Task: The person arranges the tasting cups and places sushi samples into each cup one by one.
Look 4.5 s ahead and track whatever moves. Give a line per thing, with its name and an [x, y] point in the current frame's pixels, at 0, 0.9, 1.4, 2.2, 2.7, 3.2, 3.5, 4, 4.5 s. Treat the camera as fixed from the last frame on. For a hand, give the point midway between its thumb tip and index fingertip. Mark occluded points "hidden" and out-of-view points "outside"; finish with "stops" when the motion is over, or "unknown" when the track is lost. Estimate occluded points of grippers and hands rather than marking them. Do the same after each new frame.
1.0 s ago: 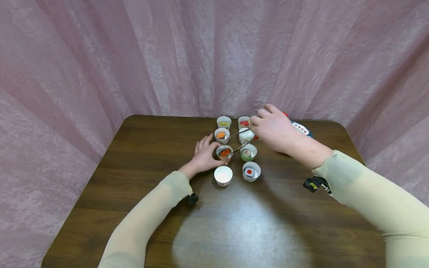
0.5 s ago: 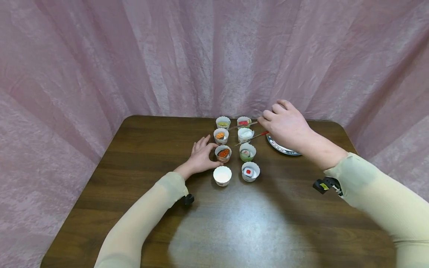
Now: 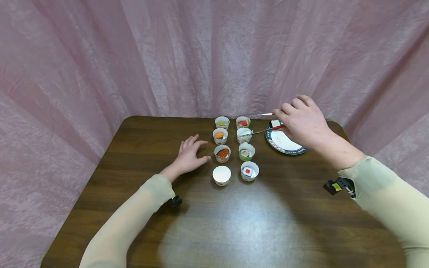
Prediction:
metal tongs with red handle: [276, 121] [310, 122] [317, 124] [305, 117] [301, 117] [301, 118] [302, 118] [304, 118] [300, 120]
left hand: [207, 150] [204, 162] [210, 174] [217, 177] stops
right hand: [276, 119] [311, 122] [317, 124] [305, 117] [299, 115] [300, 115] [300, 117] [303, 119] [299, 117]

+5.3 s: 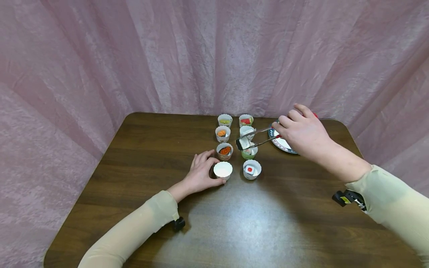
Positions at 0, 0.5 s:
metal tongs with red handle: [275, 132] [260, 145]
white sushi piece with black seaweed wrap: [243, 144] [230, 161]
right hand: [279, 126] [262, 139]

